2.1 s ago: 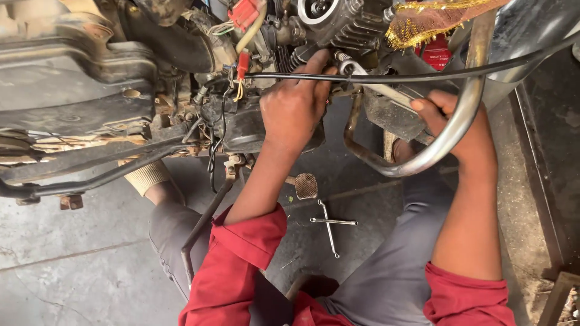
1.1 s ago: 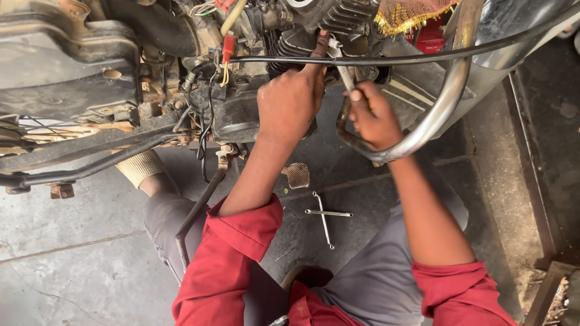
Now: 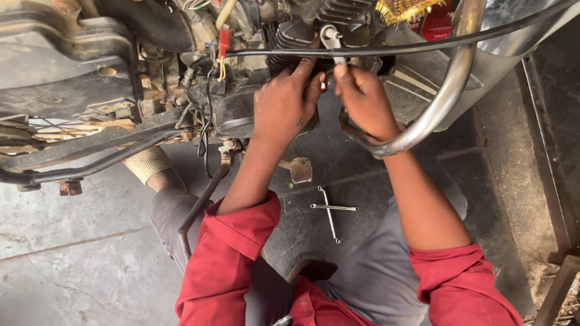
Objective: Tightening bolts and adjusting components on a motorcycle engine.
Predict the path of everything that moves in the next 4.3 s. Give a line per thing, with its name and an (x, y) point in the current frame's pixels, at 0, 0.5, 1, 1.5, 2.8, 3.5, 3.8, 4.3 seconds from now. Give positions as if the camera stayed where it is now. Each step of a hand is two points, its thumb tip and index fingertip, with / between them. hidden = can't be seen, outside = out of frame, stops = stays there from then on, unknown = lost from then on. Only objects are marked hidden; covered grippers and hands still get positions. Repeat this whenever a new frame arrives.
large silver ring spanner: (337, 49) (344, 35) (342, 44) (341, 38) (342, 43) (349, 43) (336, 40) (345, 44)
right hand: (340, 68)/(341, 96) (359, 41)/(382, 59) (349, 57)/(360, 87) (351, 43)/(382, 63) (353, 52)/(370, 64) (359, 57)/(360, 89) (350, 46)/(376, 58) (347, 64)/(348, 92)

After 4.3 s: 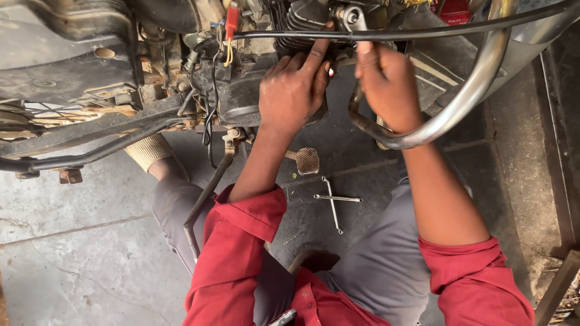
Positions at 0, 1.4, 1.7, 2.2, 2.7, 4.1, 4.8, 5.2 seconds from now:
large silver ring spanner: (359, 26) (355, 18) (354, 22) (358, 21) (350, 27) (355, 16) (369, 24) (364, 15)
right hand: (360, 48)/(359, 78) (367, 27)/(406, 30) (361, 36)/(374, 45) (377, 33)/(396, 35) (349, 47)/(350, 78) (370, 22)/(407, 3) (381, 43)/(382, 75) (369, 20)/(404, 27)

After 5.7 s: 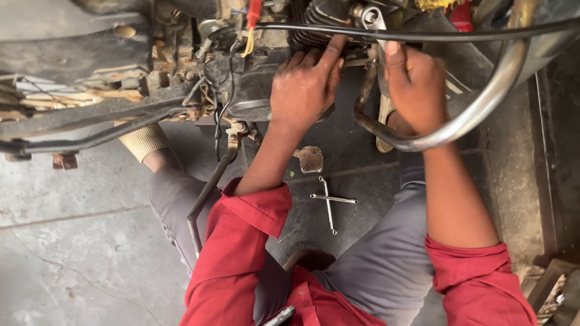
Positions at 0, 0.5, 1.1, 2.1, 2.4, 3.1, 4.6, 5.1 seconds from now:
large silver ring spanner: (379, 26) (377, 17) (365, 27) (372, 25) (369, 15) (369, 15) (371, 16) (376, 24)
right hand: (391, 43)/(388, 73) (391, 21)/(415, 28) (369, 48)/(362, 81) (385, 38)/(390, 60) (383, 24)/(385, 48) (381, 25)/(412, 44) (375, 23)/(411, 42) (387, 34)/(387, 48)

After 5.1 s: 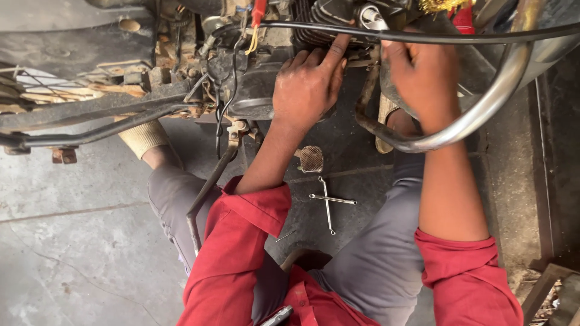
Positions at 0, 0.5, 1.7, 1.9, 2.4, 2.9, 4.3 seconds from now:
right hand: (389, 36)/(389, 50) (369, 40)/(370, 67) (390, 23)/(420, 39) (378, 34)/(384, 62) (388, 29)/(407, 43) (386, 43)/(384, 69) (382, 32)/(394, 41)

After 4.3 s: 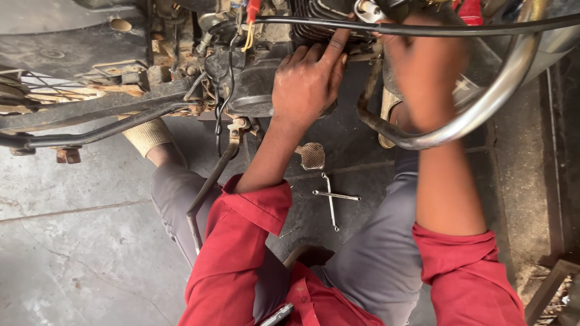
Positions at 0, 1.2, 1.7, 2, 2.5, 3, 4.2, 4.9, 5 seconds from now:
large silver ring spanner: (372, 15) (374, 23) (367, 5) (361, 10) (363, 12) (371, 23) (369, 17) (367, 12) (367, 12)
left hand: (341, 57)/(343, 20) (339, 59)/(341, 23) (333, 58)/(335, 15) (332, 54)/(333, 11) (333, 60)/(335, 18) stops
right hand: (381, 28)/(394, 37) (381, 45)/(374, 77) (372, 14)/(405, 17) (366, 30)/(359, 60) (376, 16)/(404, 19) (380, 35)/(378, 52) (380, 22)/(405, 37) (374, 12)/(404, 38) (374, 14)/(401, 37)

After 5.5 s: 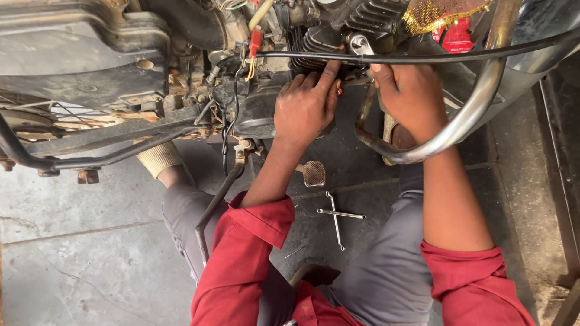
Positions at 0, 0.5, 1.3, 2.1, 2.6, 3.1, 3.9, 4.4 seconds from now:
right hand: (376, 63)/(379, 74) (366, 55)/(380, 62) (373, 60)/(374, 88) (374, 44)/(398, 49) (372, 55)/(377, 71) (373, 54)/(382, 76) (366, 62)/(373, 78) (352, 66)/(357, 95)

